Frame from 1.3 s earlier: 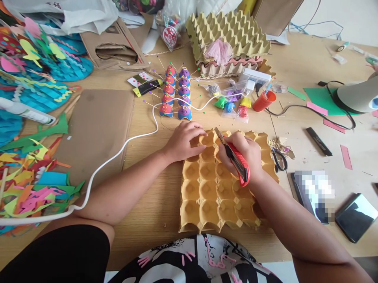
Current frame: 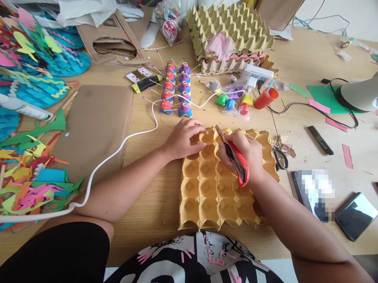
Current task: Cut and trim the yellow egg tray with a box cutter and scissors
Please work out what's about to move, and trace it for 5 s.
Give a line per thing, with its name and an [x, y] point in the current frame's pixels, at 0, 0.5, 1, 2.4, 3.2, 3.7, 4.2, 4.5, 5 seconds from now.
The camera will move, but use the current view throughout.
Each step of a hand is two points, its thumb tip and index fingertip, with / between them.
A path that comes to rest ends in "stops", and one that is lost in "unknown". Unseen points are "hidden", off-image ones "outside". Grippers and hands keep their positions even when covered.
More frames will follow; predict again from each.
red box cutter: [236, 159] [228, 160] [222, 165] [221, 159] [225, 154] [225, 151] [227, 146] [226, 150] [225, 150]
right hand: [221, 144]/[226, 146] [219, 145]/[222, 149] [217, 151]/[219, 157] [213, 146]/[218, 152] [215, 142]/[221, 144] [215, 141]/[221, 142] [215, 138]/[221, 139] stops

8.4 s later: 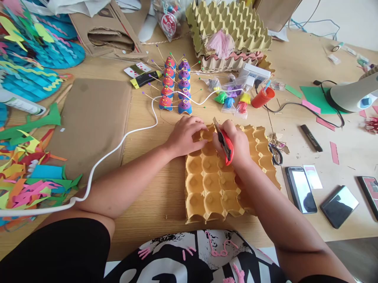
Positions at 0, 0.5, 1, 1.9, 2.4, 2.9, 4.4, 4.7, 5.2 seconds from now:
red box cutter: [224, 143] [222, 146] [225, 149] [239, 152] [236, 151] [244, 147] [238, 151] [235, 152] [234, 154]
right hand: [215, 134]/[221, 135] [215, 135]/[220, 137] [216, 137]/[221, 139] [224, 138]/[230, 140] [221, 138]/[227, 137] [225, 132]/[229, 133] [223, 135]/[226, 136] [222, 135]/[224, 138] [221, 138]/[223, 141]

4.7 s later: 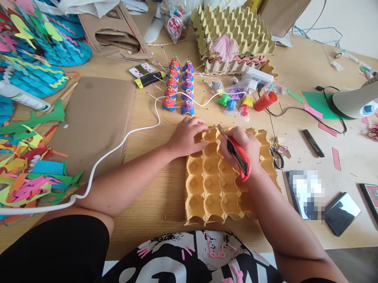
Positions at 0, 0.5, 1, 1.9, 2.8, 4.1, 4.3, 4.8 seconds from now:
right hand: [223, 137]/[226, 140] [223, 139]/[225, 142] [225, 142]/[227, 145] [223, 145]/[229, 148] [226, 137]/[229, 138] [223, 141]/[225, 144] stops

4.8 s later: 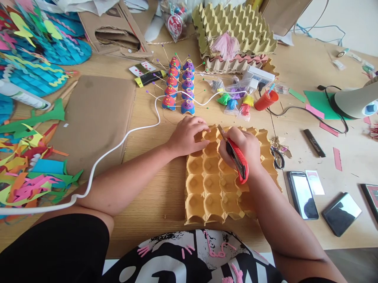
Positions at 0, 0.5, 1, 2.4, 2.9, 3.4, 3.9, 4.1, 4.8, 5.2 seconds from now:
red box cutter: [236, 156] [237, 157] [246, 154] [241, 155] [243, 156] [247, 153] [242, 151] [240, 152] [242, 154] [240, 157]
right hand: [225, 141]/[228, 145] [225, 142]/[230, 146] [229, 137]/[232, 140] [226, 140]/[230, 141] [227, 143]/[231, 144] [229, 136]/[231, 137] [225, 136]/[227, 136] [224, 137]/[226, 136] [226, 139]/[229, 140] [225, 142]/[228, 144]

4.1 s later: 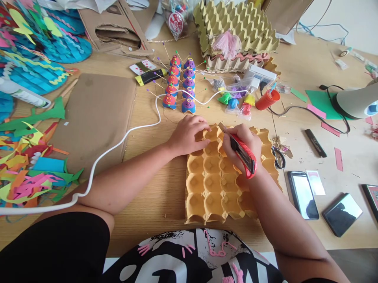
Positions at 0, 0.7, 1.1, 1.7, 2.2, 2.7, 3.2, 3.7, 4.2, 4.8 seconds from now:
right hand: [225, 136]/[227, 136] [227, 138]/[230, 140] [226, 142]/[230, 143] [227, 136]/[229, 137] stops

